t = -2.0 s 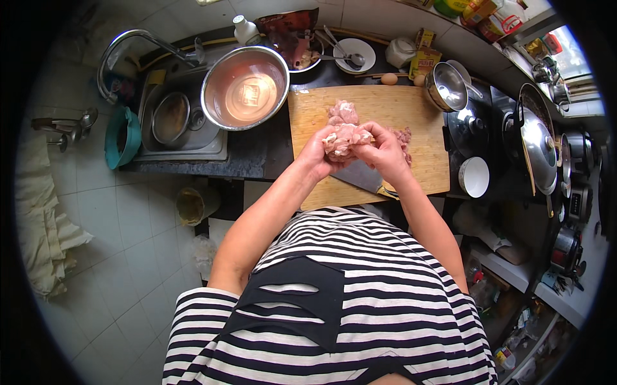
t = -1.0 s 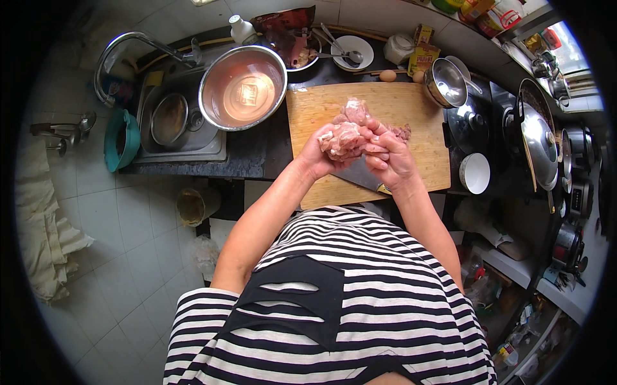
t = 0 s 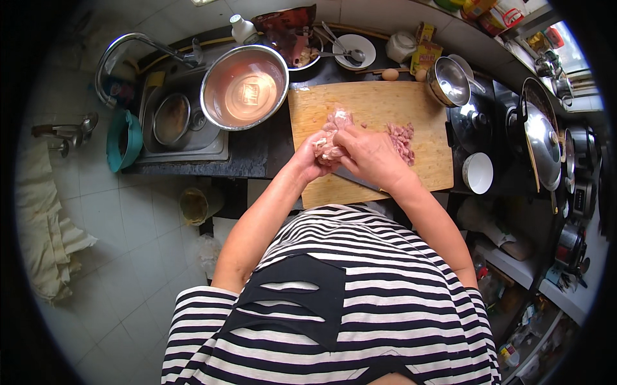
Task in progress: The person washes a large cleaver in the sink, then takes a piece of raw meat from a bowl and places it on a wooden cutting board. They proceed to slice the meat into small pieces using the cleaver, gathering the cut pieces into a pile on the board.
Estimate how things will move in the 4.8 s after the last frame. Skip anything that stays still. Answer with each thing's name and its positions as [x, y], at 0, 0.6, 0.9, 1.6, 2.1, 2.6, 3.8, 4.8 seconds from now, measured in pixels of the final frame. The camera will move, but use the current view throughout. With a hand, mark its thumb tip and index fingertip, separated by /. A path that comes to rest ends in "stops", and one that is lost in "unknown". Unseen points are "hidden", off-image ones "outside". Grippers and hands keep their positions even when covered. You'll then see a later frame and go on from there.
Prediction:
large chunk of raw pork: [330, 141] [311, 135] [318, 119] [311, 119] [307, 118] [302, 118] [305, 122] [314, 106]
steel cleaver: [355, 178] [355, 178] [355, 178] [355, 178] [355, 178] [355, 178] [355, 178] [394, 161]
small fatty pork piece: hidden [414, 125] [379, 140] [329, 162] stops
small pink pork slice: hidden [402, 131] [388, 140] [365, 155] stops
left hand: [328, 129]/[338, 136] [307, 124]/[322, 123] [312, 118]/[319, 113] [286, 109]/[323, 106] [284, 115]/[321, 118] [274, 112]/[304, 119] [295, 128]/[298, 117] [370, 134]/[367, 131]
right hand: [342, 154]/[343, 145] [406, 132]/[409, 133] [377, 155]/[373, 146] [353, 117]/[345, 112] [371, 121]/[360, 116] [340, 122]/[342, 135] [348, 139]/[347, 134] [383, 196]/[377, 174]

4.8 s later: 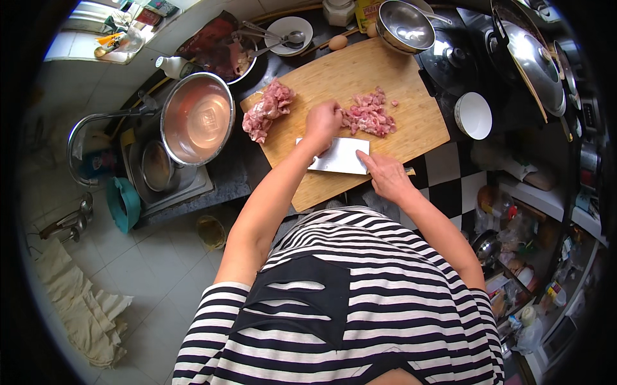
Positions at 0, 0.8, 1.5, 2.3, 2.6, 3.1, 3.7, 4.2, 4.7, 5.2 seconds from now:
steel cleaver: [343, 156] [358, 157] [351, 140] [359, 135] [357, 134] [350, 135] [337, 133] [398, 104] [400, 105] [392, 81]
small marbled pork scrap: hidden [292, 135] [337, 137] [342, 132] [338, 132] [339, 135] [339, 136] [338, 137] hidden hidden
left hand: [341, 113]/[337, 110] [293, 131]/[296, 134] [334, 147]/[334, 139] [337, 147]/[340, 134] [334, 149]/[338, 138] [341, 148]/[343, 141] [338, 151]/[339, 146] [336, 150]/[336, 145] [332, 142]/[333, 137] [279, 298]/[280, 296]
right hand: [375, 173]/[361, 153] [391, 184]/[391, 183] [380, 163]/[379, 159] [382, 162]/[384, 164] [381, 163]/[382, 162] [386, 155]/[386, 149] [371, 152]/[372, 149] [410, 138]/[412, 137] [414, 135]/[414, 124] [418, 115]/[411, 99]

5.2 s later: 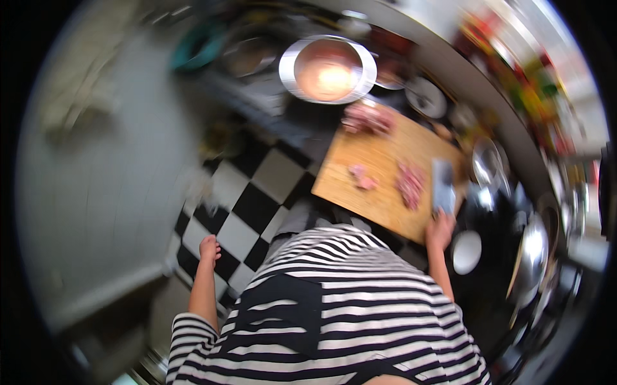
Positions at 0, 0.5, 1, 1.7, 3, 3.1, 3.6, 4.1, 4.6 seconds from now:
left hand: [215, 238]/[216, 238] [282, 306]/[285, 306] [271, 318]/[275, 316] [238, 314]/[244, 310] [187, 354]/[190, 352] [179, 356]/[182, 355] [140, 368]/[141, 367] outside outside
right hand: [435, 221]/[441, 209] [333, 152]/[346, 154] [211, 191]/[206, 175] [139, 263]/[139, 260] [136, 310]/[136, 308] [133, 312]/[134, 311] [135, 329]/[134, 329] [131, 338]/[131, 338] [129, 344]/[128, 343]

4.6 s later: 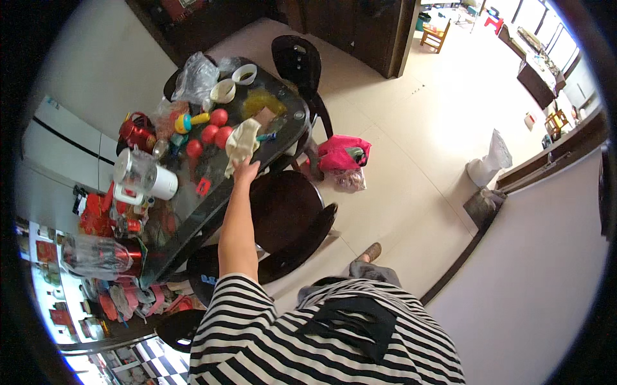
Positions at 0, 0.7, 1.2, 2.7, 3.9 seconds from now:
crumpled cream tissue: [242, 145] [256, 79] [491, 47] [530, 45] [552, 63]
left hand: [255, 160]/[244, 155] [276, 67]/[261, 67] [482, 58]/[484, 64] [526, 53]/[525, 51] [550, 68]/[549, 70]
right hand: [443, 337]/[441, 340] [489, 192]/[488, 193] [493, 81]/[498, 76] [528, 55]/[529, 56] [550, 68]/[550, 69]

